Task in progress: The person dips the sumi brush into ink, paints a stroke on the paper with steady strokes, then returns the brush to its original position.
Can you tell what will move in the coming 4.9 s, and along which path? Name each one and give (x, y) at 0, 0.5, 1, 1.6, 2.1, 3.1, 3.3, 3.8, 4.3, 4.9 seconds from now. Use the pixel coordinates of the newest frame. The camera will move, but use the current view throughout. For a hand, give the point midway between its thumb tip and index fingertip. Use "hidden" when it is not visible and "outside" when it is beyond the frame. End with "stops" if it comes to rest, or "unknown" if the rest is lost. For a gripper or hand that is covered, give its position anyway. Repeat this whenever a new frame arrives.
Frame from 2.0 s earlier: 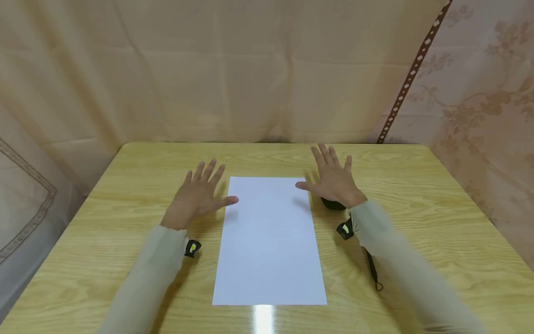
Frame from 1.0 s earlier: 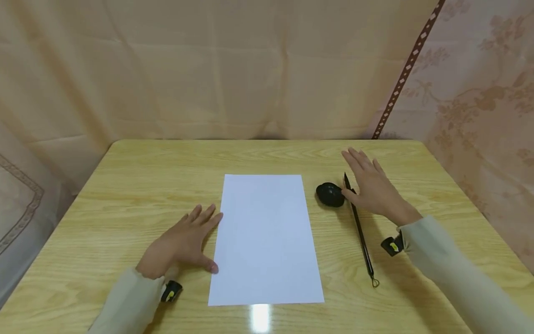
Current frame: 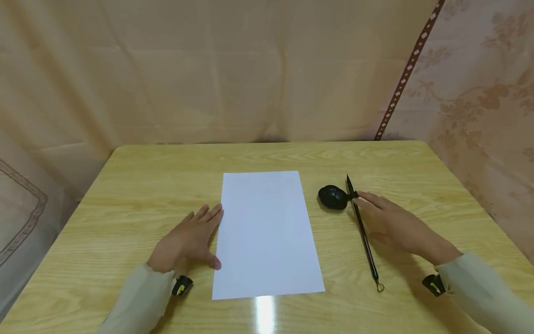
black sumi brush with hanging loop: (362, 229) (362, 229) (364, 231) (364, 228) (371, 206) (389, 149) (383, 150) (370, 151) (370, 148) (374, 152)
right hand: (363, 217) (361, 223) (361, 225) (360, 220) (366, 199) (374, 157) (368, 158) (359, 160) (358, 157) (362, 162)

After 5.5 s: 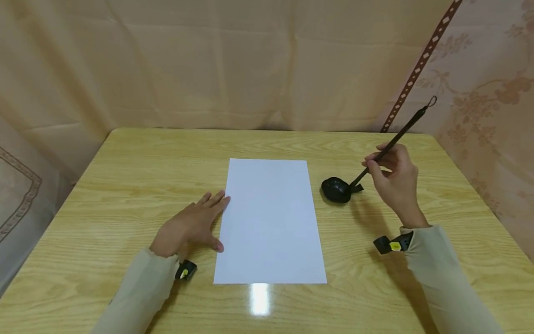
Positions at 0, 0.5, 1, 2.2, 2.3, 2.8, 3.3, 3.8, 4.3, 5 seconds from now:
black sumi brush with hanging loop: (388, 148) (390, 151) (393, 145) (394, 146) (392, 147) (393, 153) (392, 149) (394, 154) (398, 155) (395, 158)

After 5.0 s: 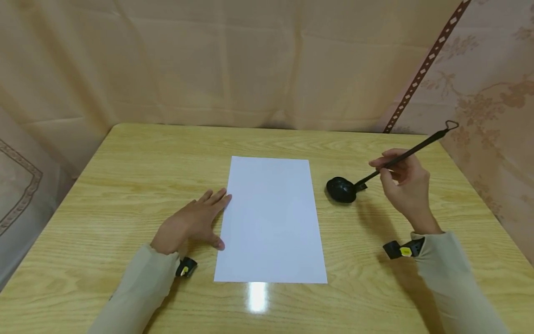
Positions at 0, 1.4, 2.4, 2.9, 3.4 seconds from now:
black sumi brush with hanging loop: (400, 159) (411, 155) (412, 158) (414, 153) (397, 137)
right hand: (384, 160) (395, 157) (396, 158) (397, 156) (383, 137)

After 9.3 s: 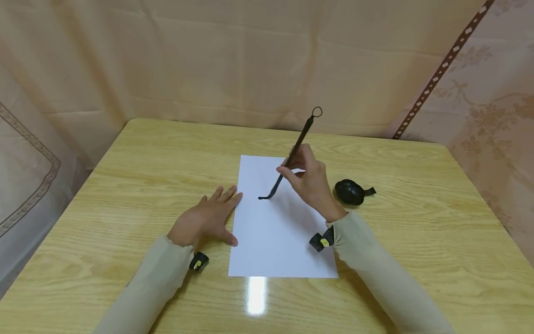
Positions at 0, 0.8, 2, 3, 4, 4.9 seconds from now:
black sumi brush with hanging loop: (291, 157) (300, 158) (314, 158) (328, 158) (325, 157) (322, 158)
right hand: (284, 163) (292, 163) (307, 163) (321, 162) (319, 159) (315, 162)

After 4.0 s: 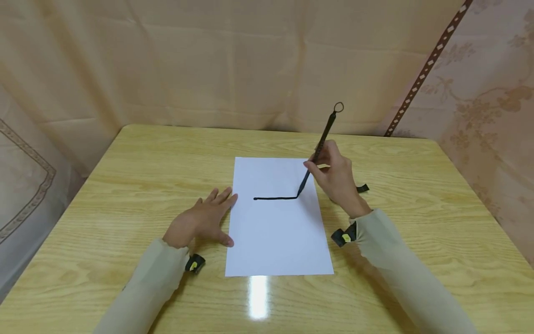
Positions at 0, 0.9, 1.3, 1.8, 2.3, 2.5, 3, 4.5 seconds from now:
black sumi brush with hanging loop: (316, 155) (314, 157) (314, 158) (319, 156) (322, 154) (323, 153) (330, 148) (365, 205)
right hand: (310, 158) (307, 160) (307, 161) (311, 158) (314, 156) (315, 155) (321, 153) (364, 206)

